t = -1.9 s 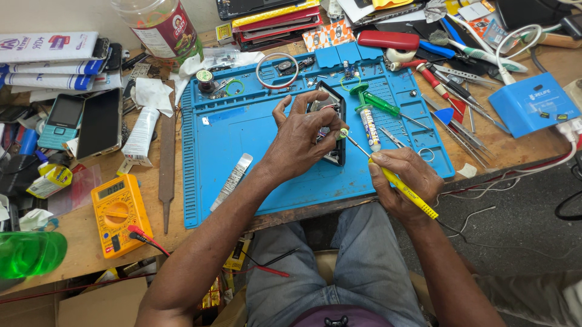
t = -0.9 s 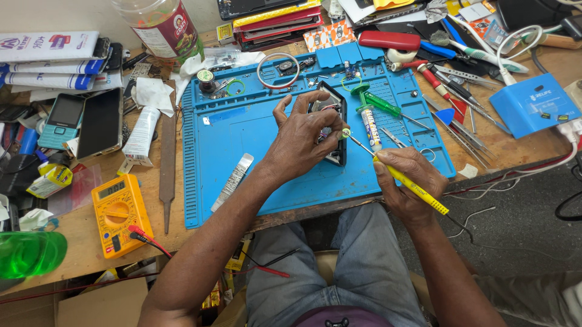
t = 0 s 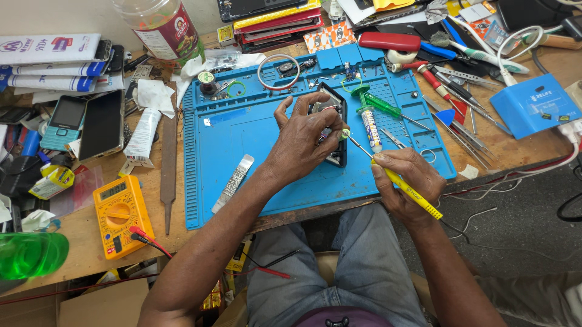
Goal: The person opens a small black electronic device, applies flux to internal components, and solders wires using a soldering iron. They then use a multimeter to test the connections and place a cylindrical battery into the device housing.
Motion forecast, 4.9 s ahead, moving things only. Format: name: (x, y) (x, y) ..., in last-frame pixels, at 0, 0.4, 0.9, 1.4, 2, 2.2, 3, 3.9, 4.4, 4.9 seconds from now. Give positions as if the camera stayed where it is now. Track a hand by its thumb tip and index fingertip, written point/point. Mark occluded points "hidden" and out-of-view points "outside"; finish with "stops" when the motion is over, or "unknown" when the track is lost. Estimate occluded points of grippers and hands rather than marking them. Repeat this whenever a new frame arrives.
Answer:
yellow soldering iron: (399, 182) (405, 179) (409, 175) (415, 166) (415, 166) (415, 165) (412, 169) (407, 173) (415, 167) (412, 170)
right hand: (374, 163)/(379, 158) (377, 161)/(384, 156) (382, 159)/(386, 152) (387, 155)/(389, 147) (388, 155)/(389, 147) (387, 155)/(389, 146) (384, 156)/(388, 150) (381, 158)/(386, 153) (388, 154)/(390, 147) (385, 155)/(389, 151)

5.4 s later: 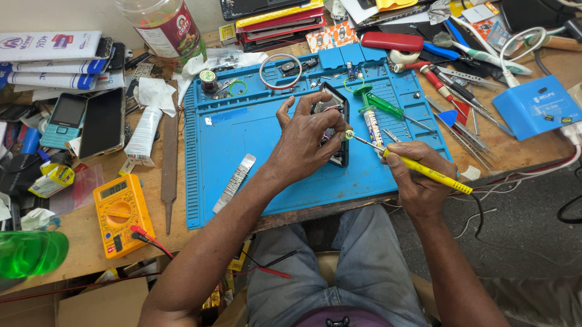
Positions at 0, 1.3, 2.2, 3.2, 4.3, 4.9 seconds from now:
yellow soldering iron: (416, 167) (410, 174) (409, 176) (412, 174) (423, 149) (424, 119)
right hand: (390, 154)/(392, 149) (384, 159)/(389, 154) (381, 159)/(387, 154) (383, 160)/(390, 153) (391, 147)/(392, 138) (398, 129)/(394, 122)

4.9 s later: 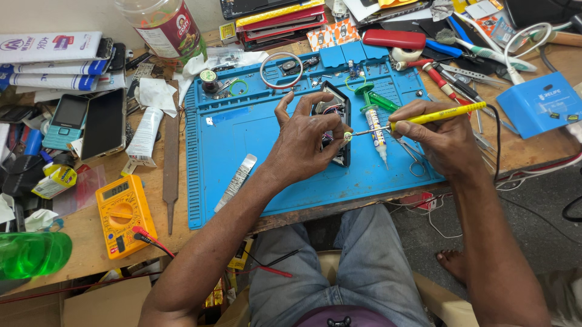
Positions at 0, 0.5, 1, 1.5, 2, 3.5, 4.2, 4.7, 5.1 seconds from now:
yellow soldering iron: (426, 118) (426, 117) (426, 151) (422, 170) (400, 193) (395, 118) (490, 116) (461, 105) (456, 102)
flux syringe with green plunger: (374, 123) (374, 123) (374, 123) (374, 123) (374, 123) (376, 111) (428, 114) (399, 104) (394, 103)
right hand: (399, 128)/(395, 121) (400, 129)/(397, 121) (392, 151)/(393, 139) (386, 161)/(389, 149) (373, 174)/(379, 165) (374, 121)/(385, 86) (411, 122)/(495, 77) (388, 110)/(462, 81) (388, 107)/(456, 80)

